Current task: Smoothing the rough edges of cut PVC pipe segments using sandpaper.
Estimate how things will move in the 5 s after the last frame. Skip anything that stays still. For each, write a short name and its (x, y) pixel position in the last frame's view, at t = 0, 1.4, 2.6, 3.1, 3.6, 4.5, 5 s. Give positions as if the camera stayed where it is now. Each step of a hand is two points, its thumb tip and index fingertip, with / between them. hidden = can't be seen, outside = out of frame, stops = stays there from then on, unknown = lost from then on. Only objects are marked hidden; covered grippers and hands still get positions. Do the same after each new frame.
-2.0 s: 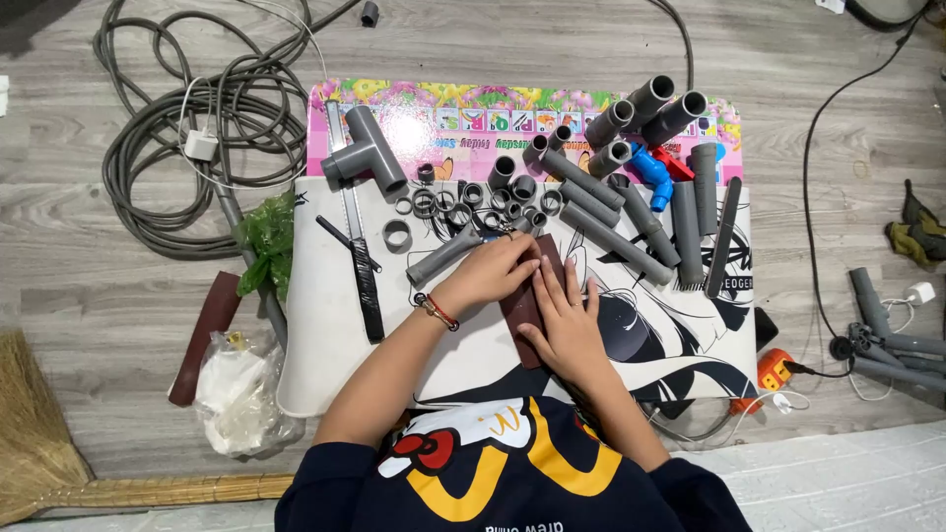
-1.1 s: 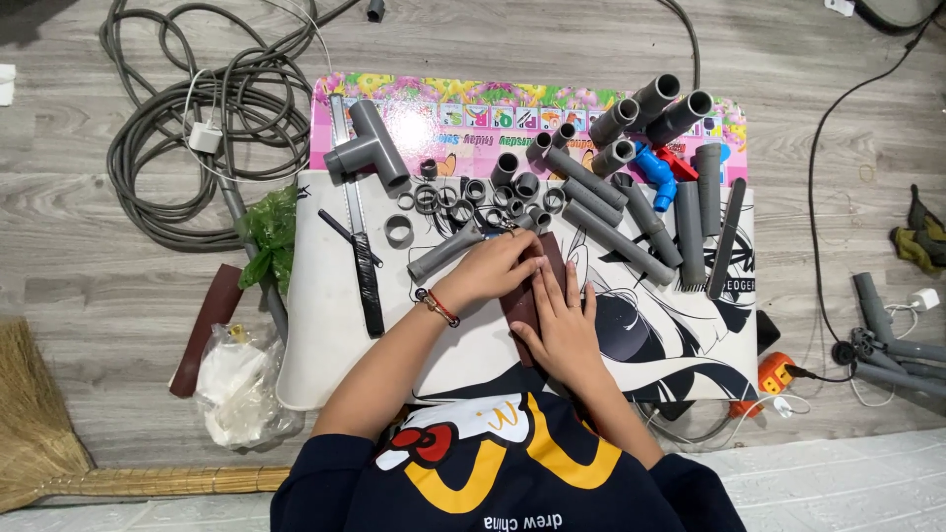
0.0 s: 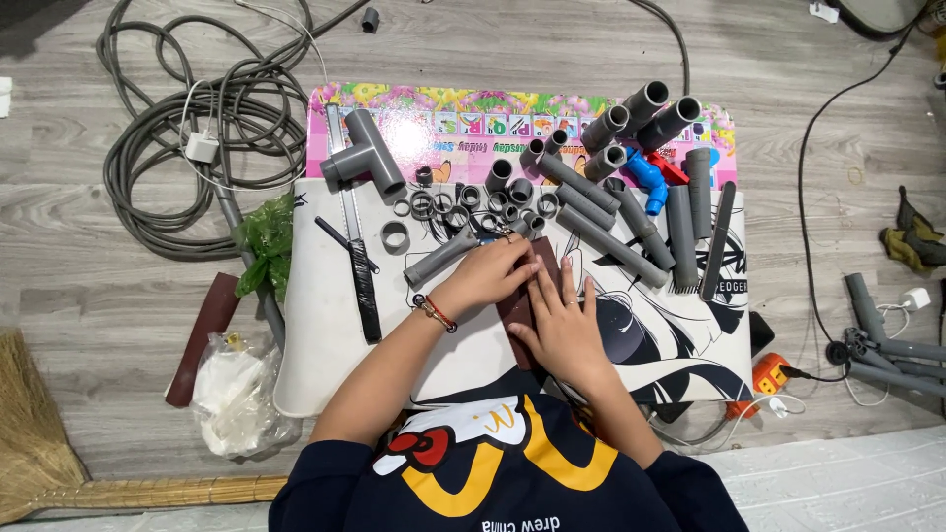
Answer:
left hand: (532, 270)/(525, 264) (532, 270)/(527, 261) (536, 289)/(523, 264) (548, 298)/(541, 267) (553, 291)/(539, 270) (545, 299)/(541, 268) (551, 300)/(543, 270)
right hand: (510, 323)/(527, 277) (478, 331)/(531, 277) (804, 308)/(845, 267) (714, 386)/(746, 378) (707, 351)/(722, 343) (715, 418)/(680, 397) (697, 419)/(674, 384)

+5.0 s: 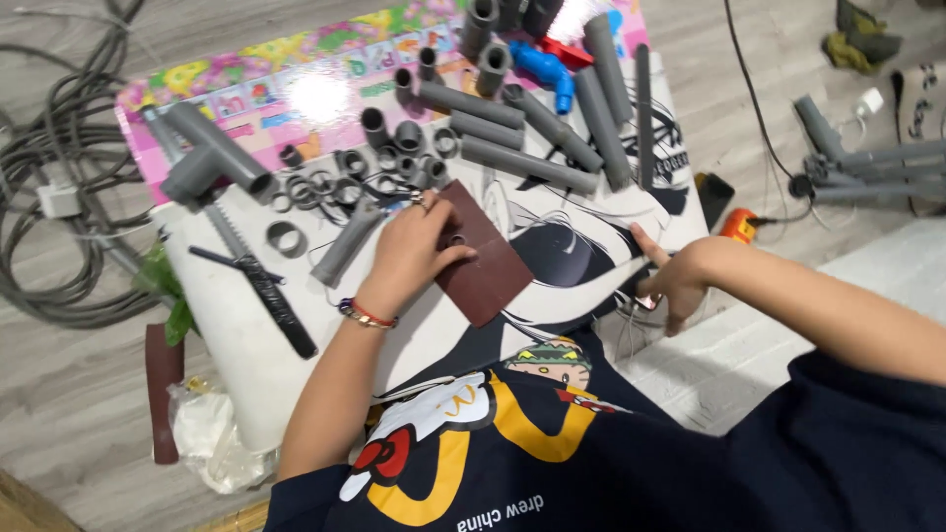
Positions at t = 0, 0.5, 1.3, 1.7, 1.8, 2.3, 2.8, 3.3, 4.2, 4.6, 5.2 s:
dark red sandpaper sheet: (476, 257) (472, 266) (464, 260) (460, 262) (447, 269) (424, 285) stops
thin gray PVC ring: (457, 241) (450, 236) (474, 221) (487, 213) (490, 211) (484, 212) hidden hidden hidden hidden (448, 207)
left hand: (470, 256)/(451, 227) (439, 246)/(444, 222) (458, 276)/(446, 207) (455, 276)/(442, 211) (447, 269)/(436, 215) (267, 177)/(261, 164) (283, 179)/(275, 171) (281, 163)/(274, 163) (304, 161)/(297, 164) (298, 166)/(295, 164) (306, 160)/(300, 160)
right hand: (659, 327)/(633, 293) (448, 244)/(475, 235) (456, 226)/(484, 217) (469, 215)/(489, 199) (472, 207)/(481, 188) (462, 206)/(484, 199) (473, 205)/(488, 200) (467, 212)/(477, 194) (457, 207)/(468, 189) (452, 210)/(467, 190) (461, 205)/(474, 197)

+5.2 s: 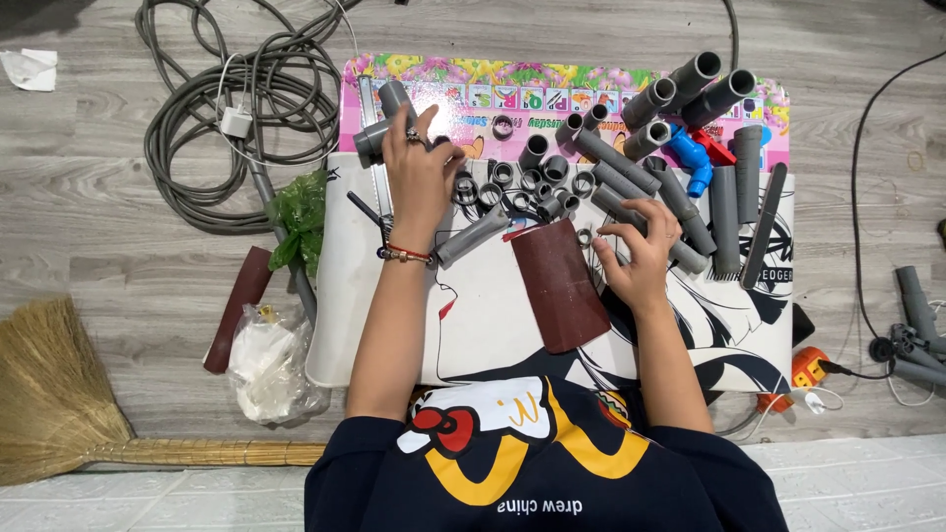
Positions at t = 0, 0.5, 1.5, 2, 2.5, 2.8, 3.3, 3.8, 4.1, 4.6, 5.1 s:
small gray PVC ring: hidden (573, 227) (583, 247) (581, 239) (585, 242) (584, 242) (584, 241) (573, 248) (567, 251) hidden hidden
left hand: (464, 158)/(460, 156) (568, 225)/(578, 216) (577, 246)/(584, 248) (568, 225)/(578, 240) (576, 245)/(579, 238) (575, 238)/(572, 238) (577, 238)/(570, 237) (570, 235)/(559, 241) (557, 246)/(555, 242) (554, 293)/(563, 228) (553, 293)/(561, 228)
right hand: (592, 237)/(600, 235) (611, 239)/(609, 230) (583, 246)/(585, 244) (588, 242)/(593, 239) (589, 241)/(594, 239) (589, 238)/(593, 238) (586, 240)/(591, 238) (573, 250)/(578, 244) (568, 251)/(572, 250) (565, 257)/(571, 264) (570, 250)/(567, 264)

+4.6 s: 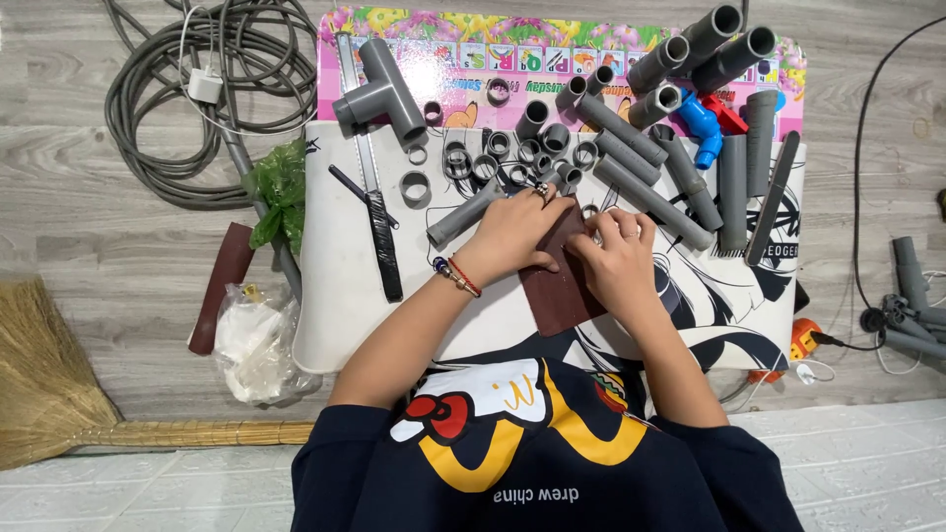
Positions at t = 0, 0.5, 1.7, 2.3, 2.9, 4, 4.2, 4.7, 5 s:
left hand: (554, 272)/(565, 202) (553, 271)/(563, 201) (547, 274)/(557, 209) (559, 267)/(564, 211) (593, 234)/(588, 234) (549, 241)/(550, 217) (549, 241)/(550, 218) (583, 214)/(568, 220) (601, 239)/(597, 237)
right hand: (567, 234)/(573, 241) (573, 227)/(569, 241) (580, 269)/(577, 277) (614, 241)/(609, 242) (594, 244)/(595, 245) (571, 253)/(576, 261) (572, 248)/(578, 256) (615, 260)/(612, 260) (598, 247)/(601, 242)

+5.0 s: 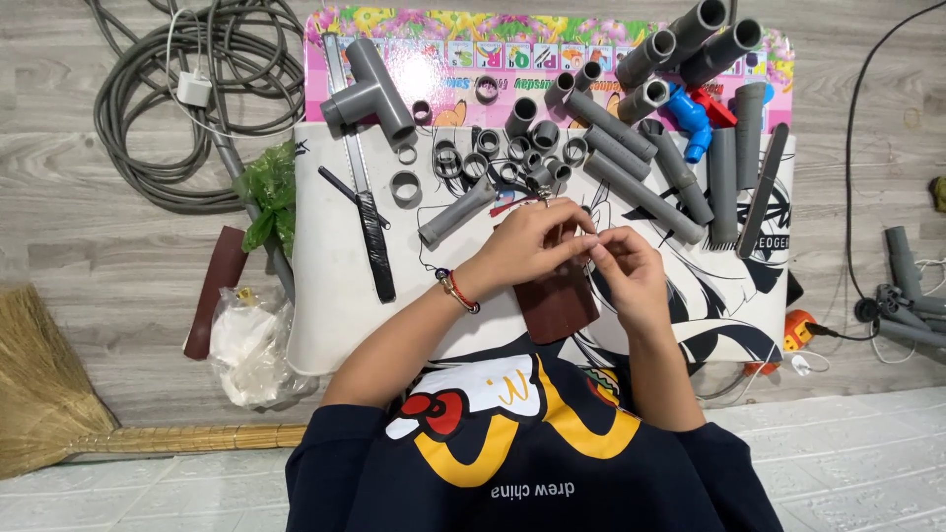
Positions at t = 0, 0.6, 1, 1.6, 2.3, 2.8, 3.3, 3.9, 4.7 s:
dark red sandpaper sheet: (553, 290) (553, 290) (553, 290) (553, 290) (553, 290) (553, 290) (553, 290) (538, 281) (536, 278)
small gray PVC ring: (594, 242) (594, 231) (583, 228) (589, 227) (587, 226) (589, 225) (580, 224) hidden hidden
left hand: (592, 239)/(588, 237) (586, 235)/(594, 227) (577, 244)/(581, 229) (586, 237)/(590, 226) (587, 238)/(593, 222) (584, 239)/(591, 224) (576, 223)/(575, 218) (561, 196)/(549, 222) (558, 196)/(549, 220)
right hand: (591, 247)/(593, 243) (589, 233)/(617, 218) (584, 235)/(593, 222) (590, 230)/(600, 213) (592, 227)/(599, 210) (596, 228)/(603, 207) (581, 230)/(586, 213) (558, 251)/(556, 251) (561, 256)/(556, 258)

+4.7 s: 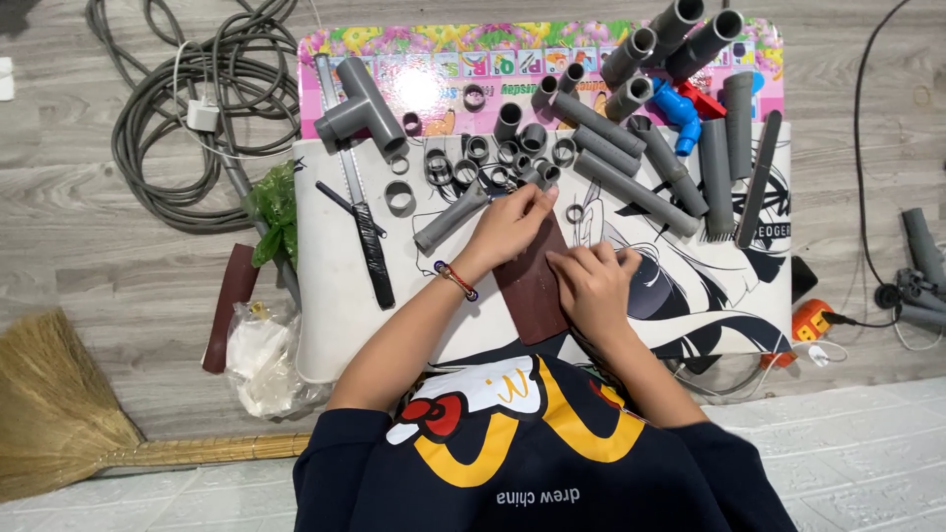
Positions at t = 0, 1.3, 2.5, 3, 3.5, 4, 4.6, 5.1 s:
left hand: (548, 194)/(542, 218) (561, 200)/(537, 227) (576, 243)/(576, 223) (574, 235)/(573, 224) (578, 240)/(578, 238) (578, 242)/(585, 240) (573, 239)/(579, 239) (575, 242)/(567, 238)
right hand: (555, 254)/(550, 256) (551, 263)/(547, 266) (579, 235)/(578, 238) (583, 239)/(578, 242) (585, 240)/(578, 243) (593, 228)/(575, 243) (584, 235)/(576, 247) (585, 224)/(572, 232)

